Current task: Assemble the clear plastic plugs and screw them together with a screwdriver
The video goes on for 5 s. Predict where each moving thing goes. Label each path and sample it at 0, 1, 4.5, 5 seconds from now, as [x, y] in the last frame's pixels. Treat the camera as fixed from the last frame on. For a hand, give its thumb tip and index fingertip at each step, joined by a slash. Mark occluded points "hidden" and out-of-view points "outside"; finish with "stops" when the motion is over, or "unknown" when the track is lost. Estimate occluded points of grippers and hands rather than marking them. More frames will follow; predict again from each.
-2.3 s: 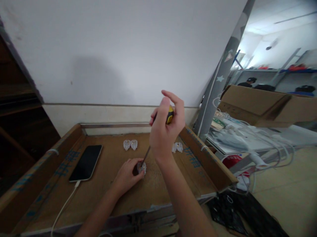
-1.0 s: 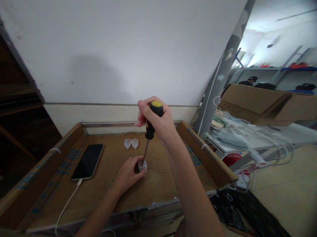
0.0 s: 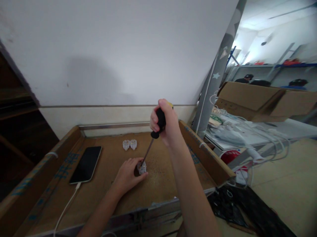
black and yellow screwdriver: [156, 134] [162, 135] hidden hidden
clear plastic plug: [142, 168] [142, 168] [139, 145] [139, 145]
clear plastic plug with white base: [172, 145] [172, 145] [149, 165] [144, 164]
left hand: [145, 172]/[144, 160] [146, 175]/[144, 160] [149, 174]/[151, 170] [150, 170]/[146, 160]
right hand: [158, 97]/[157, 112] [164, 102]/[166, 115] unknown

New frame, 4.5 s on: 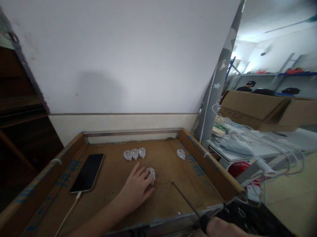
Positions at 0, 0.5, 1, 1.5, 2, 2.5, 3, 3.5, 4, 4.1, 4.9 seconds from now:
black and yellow screwdriver: hidden hidden hidden [171, 207] [160, 147] [152, 141] [156, 148] [148, 151] [143, 146] [144, 149] [158, 141]
clear plastic plug with white base: [151, 175] [146, 174] [144, 179] [142, 181] [143, 181] [145, 180] [148, 179] stops
left hand: [151, 185]/[153, 180] [152, 180]/[148, 169] [152, 183]/[150, 169] [152, 184]/[150, 170] [152, 183]/[149, 171] [152, 182]/[149, 171] [151, 182]/[149, 171] [151, 182]/[150, 169] [151, 181]/[150, 171] [151, 181]/[150, 171] [150, 181]/[150, 164]

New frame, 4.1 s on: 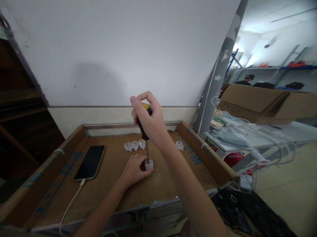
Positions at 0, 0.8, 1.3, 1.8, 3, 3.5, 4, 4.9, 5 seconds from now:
black and yellow screwdriver: [146, 135] [159, 129] [160, 129] [157, 132] [153, 134] [155, 134] [153, 134] [156, 132] [156, 132]
left hand: [152, 169]/[150, 161] [151, 169]/[151, 154] [150, 169]/[150, 153] [151, 169]/[150, 160] [148, 167]/[147, 159] stops
right hand: [128, 97]/[135, 106] [154, 108]/[155, 112] [156, 121]/[152, 111] [161, 126]/[148, 115] [155, 127]/[143, 117] [158, 131]/[147, 119] [150, 123]/[148, 110] [158, 128]/[150, 117] [157, 128]/[148, 115]

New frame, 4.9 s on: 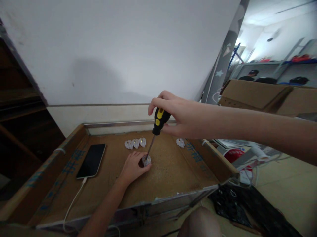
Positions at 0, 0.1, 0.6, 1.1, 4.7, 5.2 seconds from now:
black and yellow screwdriver: [157, 130] [156, 130] [155, 131] [159, 129] [172, 162] [172, 162]

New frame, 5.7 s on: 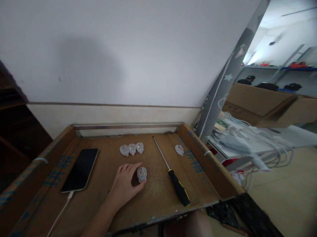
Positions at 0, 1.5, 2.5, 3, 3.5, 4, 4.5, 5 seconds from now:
left hand: [141, 179]/[142, 166] [138, 163]/[139, 157] [137, 160]/[137, 157] [135, 157]/[136, 156] [137, 159]/[137, 158] stops
right hand: [185, 210]/[185, 207] [142, 155]/[141, 151] [141, 155]/[144, 156] [140, 156]/[142, 152] [140, 154]/[141, 152] [142, 152]/[142, 150] [143, 153]/[146, 153] [147, 149]/[146, 148]

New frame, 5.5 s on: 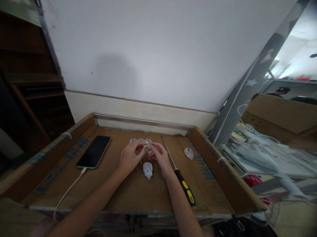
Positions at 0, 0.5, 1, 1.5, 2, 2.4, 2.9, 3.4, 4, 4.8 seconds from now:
clear plastic plug cover: [150, 150] [152, 147] [156, 145] [151, 144] [152, 146] [152, 146] [152, 148] [160, 145] [156, 146] [153, 147]
left hand: [144, 148]/[144, 147] [140, 149]/[145, 144] [141, 163]/[144, 163] [144, 140]/[147, 138] [147, 147]/[150, 146] [146, 148]/[150, 147] [147, 149]/[150, 147] [149, 154]/[153, 153] [147, 140]/[148, 138] [150, 143]/[149, 142]
right hand: [151, 146]/[151, 144] [155, 144]/[154, 141] [159, 142]/[157, 140] [156, 143]/[153, 140] [155, 143]/[152, 140] [155, 143]/[153, 141] [153, 145]/[151, 142] [162, 142]/[161, 140] [158, 143]/[157, 141] [155, 144]/[153, 140]

